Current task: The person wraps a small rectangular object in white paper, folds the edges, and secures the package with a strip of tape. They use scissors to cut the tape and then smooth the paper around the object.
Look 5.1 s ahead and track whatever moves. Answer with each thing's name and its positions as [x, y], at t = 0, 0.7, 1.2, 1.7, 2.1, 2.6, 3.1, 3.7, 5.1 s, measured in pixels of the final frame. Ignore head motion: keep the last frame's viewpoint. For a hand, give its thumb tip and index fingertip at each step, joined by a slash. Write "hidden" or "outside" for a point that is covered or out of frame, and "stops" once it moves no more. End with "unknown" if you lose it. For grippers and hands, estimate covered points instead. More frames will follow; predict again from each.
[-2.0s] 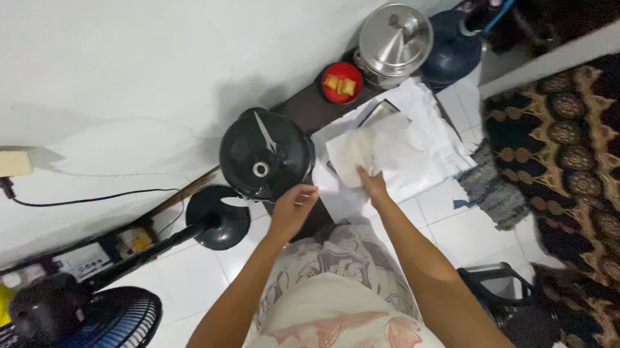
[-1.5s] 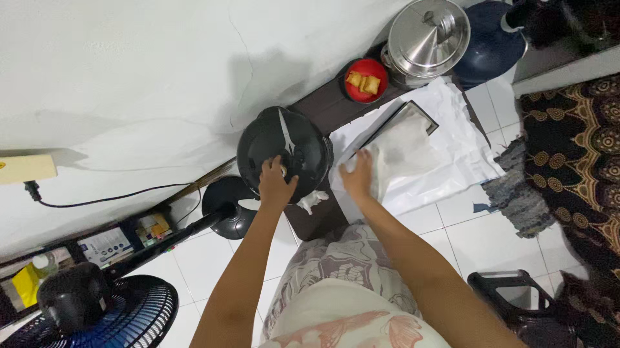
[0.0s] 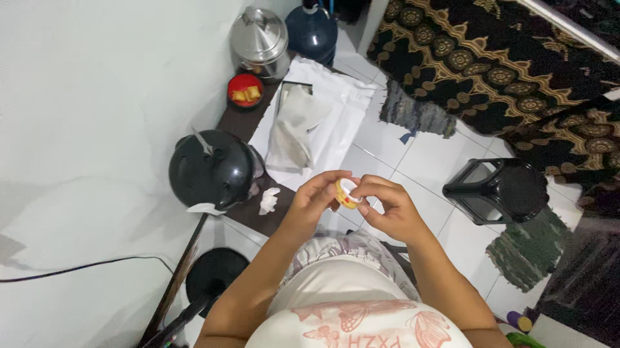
small yellow tape roll: [348, 192] [413, 203] [431, 203] [440, 221] [452, 237] [476, 247] [495, 249] [500, 260] [463, 259]
left hand: [333, 187]/[349, 177] [386, 187]/[408, 187] [425, 213]/[419, 193] [429, 233]/[421, 212] [427, 225]/[432, 230] [442, 229]/[451, 241] [472, 249]/[467, 222] [484, 256]/[479, 236] [451, 258]/[449, 238]
right hand: [359, 208]/[353, 197] [419, 216]/[415, 204] [428, 219]/[426, 210] [433, 232]/[433, 224] [452, 248]/[446, 237] [470, 261]/[465, 248] [478, 260]/[478, 247] [484, 261]/[482, 252] [453, 267]/[454, 259]

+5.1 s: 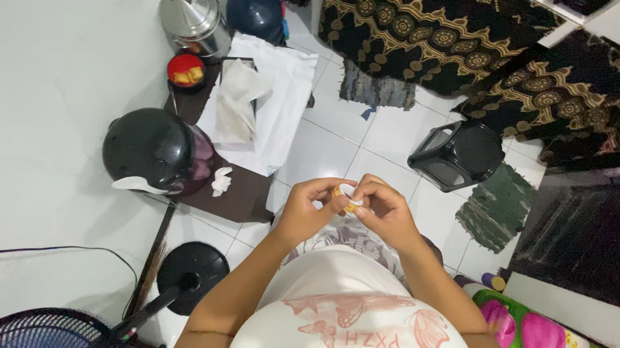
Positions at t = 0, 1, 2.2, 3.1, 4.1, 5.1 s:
small yellow tape roll: [347, 198] [191, 206] [202, 166] [284, 177] [380, 188] [402, 185]
black-handled scissors: [174, 100] [174, 100] [172, 120] [311, 149] [422, 189] [438, 194]
left hand: [348, 202]/[354, 186] [192, 208]/[192, 197] [201, 163]/[202, 165] [275, 172]/[286, 172] [380, 195]/[373, 182] [400, 187]/[396, 184]
right hand: [355, 213]/[355, 204] [223, 157]/[221, 152] [182, 142]/[182, 141] [304, 189]/[308, 190] [382, 200]/[383, 194] [394, 201]/[400, 198]

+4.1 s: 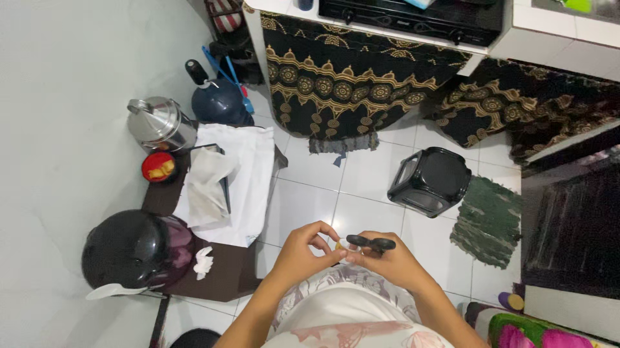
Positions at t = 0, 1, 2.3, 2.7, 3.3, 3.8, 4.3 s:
small yellow tape roll: [344, 246] [361, 239] [355, 252] [355, 251] [355, 252] [347, 242] [321, 251]
black-handled scissors: [370, 245] [387, 245] [376, 260] [391, 249] [389, 248] [389, 225] [375, 228]
left hand: [343, 254]/[336, 242] [355, 245]/[353, 241] [348, 254]/[345, 249] [340, 254]/[342, 250] [333, 244]/[338, 248] [339, 239]/[340, 242] [314, 231]/[316, 235]
right hand: [348, 257]/[350, 250] [361, 254]/[367, 250] [362, 264]/[365, 256] [364, 259]/[366, 255] [368, 255]/[366, 252] [382, 224]/[373, 218] [374, 231]/[376, 225]

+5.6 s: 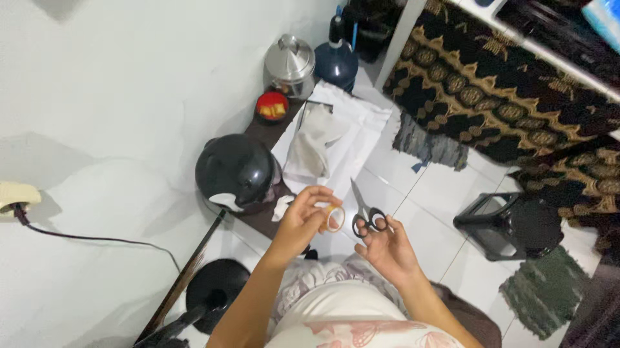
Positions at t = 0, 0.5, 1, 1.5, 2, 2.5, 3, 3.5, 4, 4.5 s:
small yellow tape roll: [334, 218] [322, 220] [312, 225] [299, 225] [302, 229] [309, 236] [323, 220] [308, 133] [301, 122] [286, 121]
black-handled scissors: [364, 210] [369, 215] [384, 215] [393, 233] [373, 241] [378, 243] [391, 232] [389, 153] [325, 68] [309, 69]
left hand: [325, 212]/[328, 194] [319, 218]/[321, 207] [315, 227]/[322, 211] [307, 237]/[309, 206] [311, 245]/[315, 208] [316, 250]/[324, 216] [329, 235]/[338, 195] [317, 148]/[306, 102] [317, 133]/[283, 87] [300, 126]/[281, 84]
right hand: [391, 215]/[384, 227] [378, 250]/[375, 244] [404, 236]/[395, 239] [410, 275]/[398, 230] [402, 270]/[383, 238] [403, 265]/[385, 240] [412, 252]/[396, 229] [398, 174]/[389, 150] [312, 104]/[309, 85] [300, 103]/[297, 85]

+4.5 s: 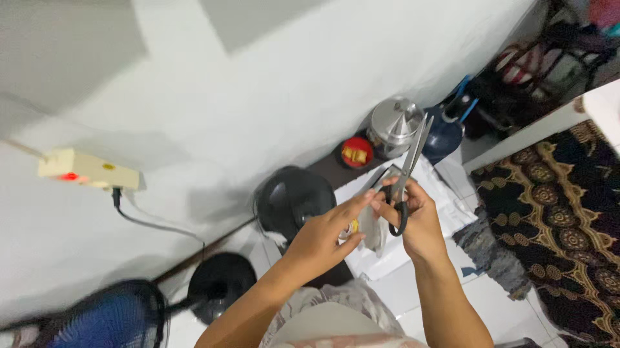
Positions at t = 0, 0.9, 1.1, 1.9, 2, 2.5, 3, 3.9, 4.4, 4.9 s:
small yellow tape roll: [353, 227] [277, 210] [272, 214] [272, 182] [279, 182] [305, 190] [315, 185] [330, 189] [327, 193] [325, 187]
black-handled scissors: [404, 179] outside outside [364, 121] [328, 186] [326, 188] [340, 173] [373, 160] [377, 161] [385, 171]
left hand: [363, 237]/[368, 191] [285, 220]/[276, 165] [278, 222]/[267, 168] [288, 198]/[256, 145] [294, 198]/[265, 147] [316, 199]/[315, 181] [329, 202]/[317, 154] [325, 202]/[321, 166] [331, 201]/[328, 180] [330, 197]/[333, 176]
right hand: [375, 205]/[383, 184] outside outside [318, 140]/[341, 103] [307, 185]/[319, 148] [335, 203]/[332, 170] [337, 194]/[341, 163] [340, 188]/[353, 165] [341, 186]/[356, 164] [345, 192]/[366, 167]

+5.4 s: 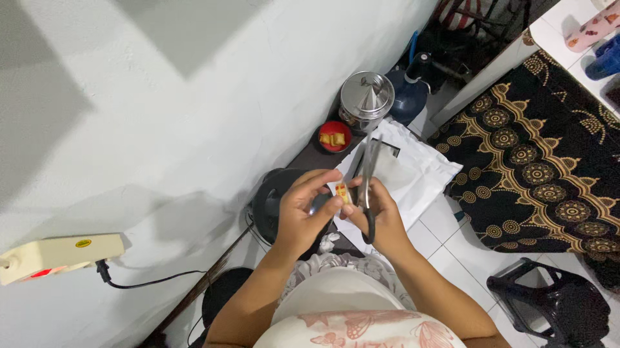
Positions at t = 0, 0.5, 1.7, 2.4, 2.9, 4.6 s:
small yellow tape roll: [342, 194] [340, 199] [326, 220] [328, 224] [337, 223] [295, 218]
black-handled scissors: [366, 189] [364, 180] [388, 202] [395, 208] [398, 159] outside
left hand: [343, 201]/[338, 173] [341, 201]/[331, 166] [334, 226]/[332, 185] [336, 227]/[327, 174] [346, 230]/[334, 168] [297, 214]/[265, 169]
right hand: [345, 208]/[350, 186] [346, 212]/[349, 189] [403, 236]/[387, 204] [411, 243]/[394, 214] [362, 188]/[369, 164] outside

